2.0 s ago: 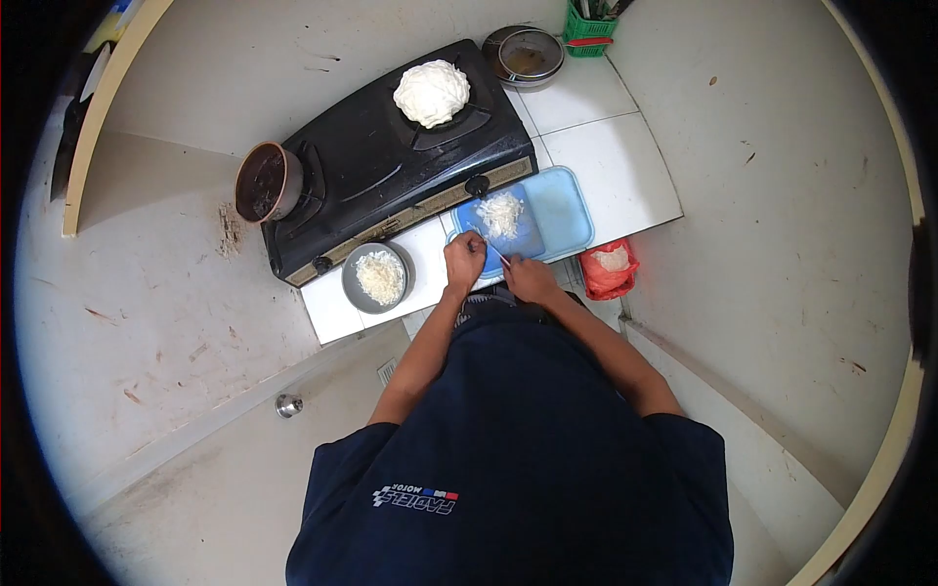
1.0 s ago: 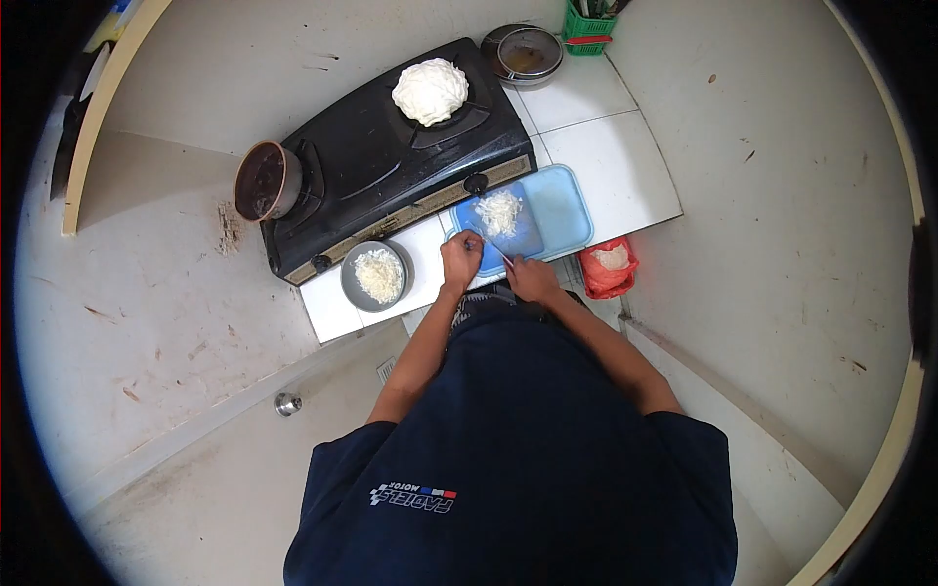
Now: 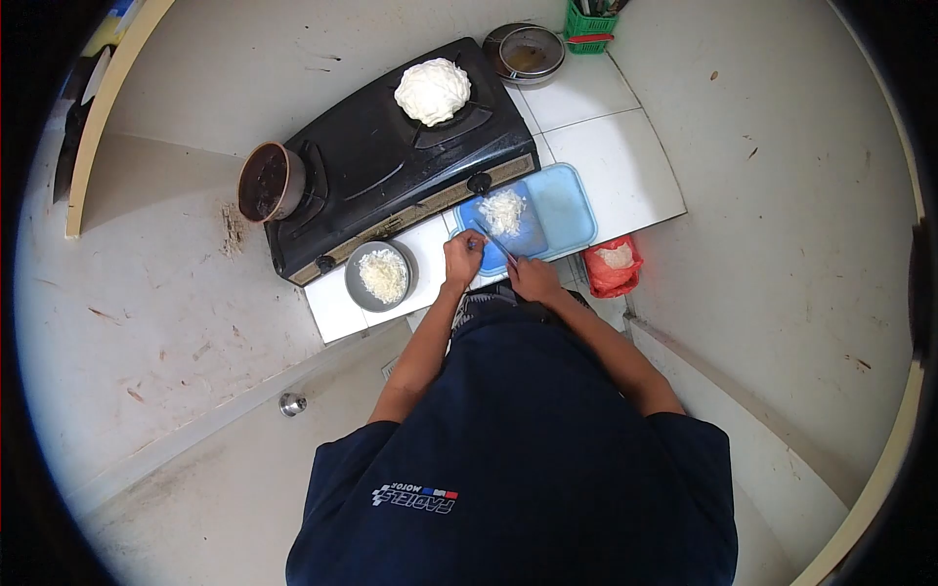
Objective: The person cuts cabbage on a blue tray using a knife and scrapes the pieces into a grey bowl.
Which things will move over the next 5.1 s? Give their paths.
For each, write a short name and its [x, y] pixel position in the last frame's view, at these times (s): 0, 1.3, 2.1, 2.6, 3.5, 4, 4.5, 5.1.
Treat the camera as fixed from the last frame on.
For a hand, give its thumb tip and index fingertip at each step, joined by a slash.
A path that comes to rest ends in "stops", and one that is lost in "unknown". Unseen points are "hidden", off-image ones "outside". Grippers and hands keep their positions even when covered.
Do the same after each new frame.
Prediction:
kitchen knife with red handle: [503, 251] [501, 253] [507, 250] [501, 252] [508, 249] [518, 234] [508, 224] [530, 245]
left hand: [482, 239]/[484, 238] [481, 240]/[482, 240] [481, 240]/[482, 241] [482, 241]/[481, 239] [481, 251]/[482, 244] [454, 252]/[458, 247] [505, 258]/[522, 225] [486, 249]/[503, 217]
right hand: [507, 268]/[522, 270] [505, 266]/[521, 265] [511, 265]/[526, 266] [504, 266]/[519, 266] [512, 261]/[527, 259] [522, 247]/[537, 245] [526, 249]/[539, 243] [539, 268]/[554, 266]

